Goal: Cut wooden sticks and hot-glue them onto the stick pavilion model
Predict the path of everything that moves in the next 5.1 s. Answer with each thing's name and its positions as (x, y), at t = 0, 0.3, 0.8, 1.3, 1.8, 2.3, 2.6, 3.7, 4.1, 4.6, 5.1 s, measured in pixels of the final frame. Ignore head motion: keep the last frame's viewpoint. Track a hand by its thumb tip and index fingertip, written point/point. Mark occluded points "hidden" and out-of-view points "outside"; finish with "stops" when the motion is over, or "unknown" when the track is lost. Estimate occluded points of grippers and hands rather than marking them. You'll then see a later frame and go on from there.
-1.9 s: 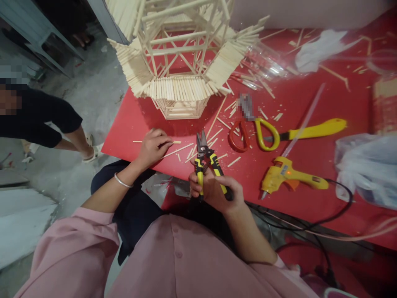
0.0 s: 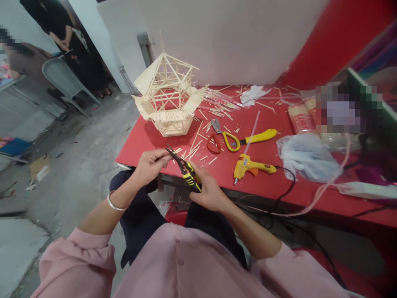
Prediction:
yellow and black snips: (187, 171) (185, 172) (184, 172) (183, 174) (181, 165) (176, 165) (186, 161) (195, 154) stops
long thin wooden stick: (155, 160) (155, 163) (154, 158) (154, 158) (149, 154) (152, 155) (156, 155) (159, 156) stops
left hand: (174, 158)/(172, 163) (173, 159)/(168, 164) (174, 156)/(167, 163) (172, 157)/(169, 162) (165, 150)/(164, 153) (163, 151)/(162, 154) (165, 151)/(165, 154) stops
right hand: (192, 193)/(185, 161) (192, 192)/(184, 160) (189, 193)/(181, 163) (187, 197)/(179, 169) (185, 178)/(178, 170) (183, 173)/(173, 169) (196, 172)/(180, 165) (200, 164)/(189, 157) stops

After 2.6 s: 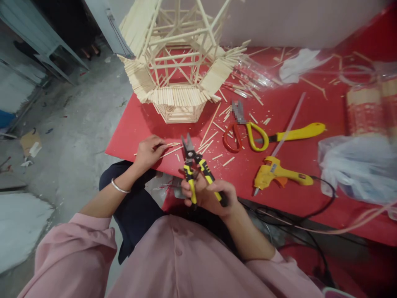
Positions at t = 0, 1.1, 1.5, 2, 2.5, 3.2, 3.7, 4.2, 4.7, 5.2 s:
yellow and black snips: (195, 166) (208, 155) (208, 154) (209, 154) (208, 154) (203, 165) (183, 180) (190, 183) (193, 176) (199, 165)
long thin wooden stick: (155, 149) (159, 150) (159, 151) (159, 150) (159, 150) (158, 148) (147, 166) (151, 175) (162, 157) (166, 148)
left hand: (167, 144)/(167, 147) (170, 146)/(172, 149) (171, 147)/(171, 148) (171, 146)/(171, 148) (170, 146)/(171, 148) (167, 145)/(168, 147) (163, 163)/(164, 165) (164, 173)/(164, 172) (205, 201)/(197, 175) (205, 190)/(201, 171)
right hand: (210, 185)/(187, 170) (214, 171)/(200, 157) (215, 170)/(198, 155) (214, 170)/(198, 156) (214, 170)/(197, 156) (203, 189)/(194, 177) (187, 209)/(182, 168) (188, 209)/(185, 168) (189, 208)/(184, 188) (188, 184)/(189, 175)

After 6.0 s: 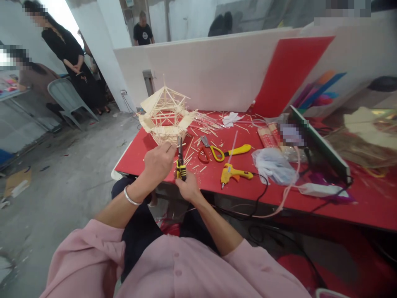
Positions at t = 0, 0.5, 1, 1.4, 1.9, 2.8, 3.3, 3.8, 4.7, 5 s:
yellow and black snips: (181, 164) (179, 164) (189, 162) (188, 162) (195, 162) (196, 162) (196, 162) (196, 162) (189, 175) (191, 173)
long thin wooden stick: (165, 149) (161, 151) (156, 155) (155, 159) (156, 164) (157, 166) (157, 166) (157, 166) (164, 158) (166, 158)
left hand: (170, 150)/(174, 148) (166, 151)/(172, 150) (166, 151)/(167, 155) (168, 154)/(166, 161) (161, 162)/(164, 162) (163, 163)/(164, 165) (163, 164)/(164, 165) (164, 163)/(164, 164) (170, 155)/(170, 157) (173, 154)/(173, 156)
right hand: (176, 178)/(174, 175) (176, 179)/(176, 174) (184, 177)/(183, 170) (183, 178)/(182, 171) (189, 175)/(187, 169) (191, 175)/(187, 168) (191, 174)/(187, 168) (191, 174)/(187, 168) (194, 189)/(186, 174) (195, 187)/(192, 169)

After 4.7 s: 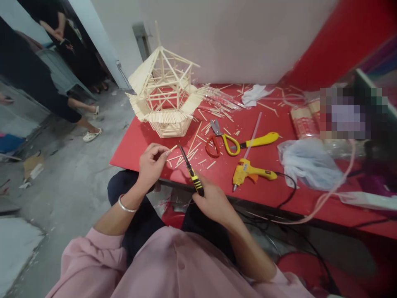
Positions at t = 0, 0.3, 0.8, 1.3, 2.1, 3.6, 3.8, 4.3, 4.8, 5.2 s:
yellow and black snips: (193, 175) (194, 172) (191, 171) (188, 164) (189, 168) (188, 166) (196, 156) stops
long thin wooden stick: (160, 156) (161, 159) (166, 162) (166, 158) (162, 163) (156, 161) stops
left hand: (168, 151)/(168, 154) (170, 154)/(171, 156) (175, 160)/(172, 169) (177, 156)/(178, 162) (178, 162)/(173, 165) (164, 156)/(165, 157) stops
right hand: (197, 193)/(189, 172) (199, 191)/(197, 167) (196, 187)/(193, 160) (191, 180)/(187, 155) (192, 182)/(185, 160) (196, 184)/(180, 174) (200, 174)/(184, 163) stops

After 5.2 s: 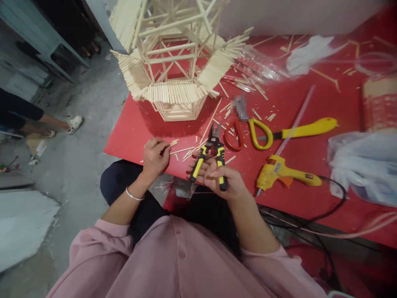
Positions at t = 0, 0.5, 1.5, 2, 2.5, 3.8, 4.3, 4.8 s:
yellow and black snips: (212, 152) (211, 152) (204, 164) (189, 173) (194, 178) (190, 176) (180, 174) (209, 159)
long thin wooden stick: (158, 151) (158, 151) (154, 148) (155, 167) (159, 174) (154, 151) (151, 149) (160, 152)
left hand: (169, 145)/(170, 147) (169, 145)/(171, 147) (163, 141)/(165, 143) (166, 161)/(169, 164) (173, 171)/(178, 176) (169, 147)/(169, 149) (160, 143)/(163, 143) (173, 146)/(174, 147)
right hand: (212, 175)/(196, 155) (211, 175)/(195, 154) (203, 196)/(191, 177) (194, 199)/(192, 165) (196, 201)/(188, 174) (198, 203)/(180, 185) (190, 192)/(169, 181) (213, 181)/(192, 161)

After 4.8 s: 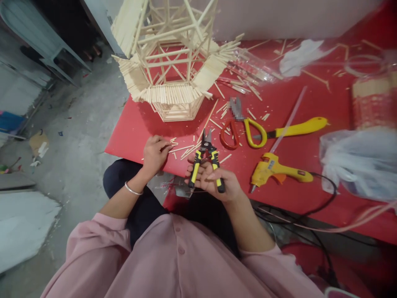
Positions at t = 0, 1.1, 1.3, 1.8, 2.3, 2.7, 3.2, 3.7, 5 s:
yellow and black snips: (206, 156) (205, 156) (205, 156) (205, 156) (205, 156) (205, 155) (200, 165) (183, 181) (182, 178)
long thin wooden stick: (159, 151) (161, 150) (161, 150) (160, 150) (160, 150) (160, 150) (158, 146) (145, 160) (151, 168)
left hand: (172, 145)/(172, 146) (170, 143)/(171, 144) (170, 143)/(171, 144) (170, 143)/(171, 144) (170, 143)/(171, 145) (170, 143)/(172, 144) (166, 142)/(168, 144) (154, 155)/(157, 157) (165, 166)/(160, 175)
right hand: (210, 178)/(190, 159) (208, 177)/(192, 160) (207, 177)/(192, 160) (207, 177)/(192, 159) (207, 177)/(192, 159) (207, 177)/(192, 160) (199, 193)/(187, 175) (185, 204)/(178, 180) (186, 203)/(178, 185)

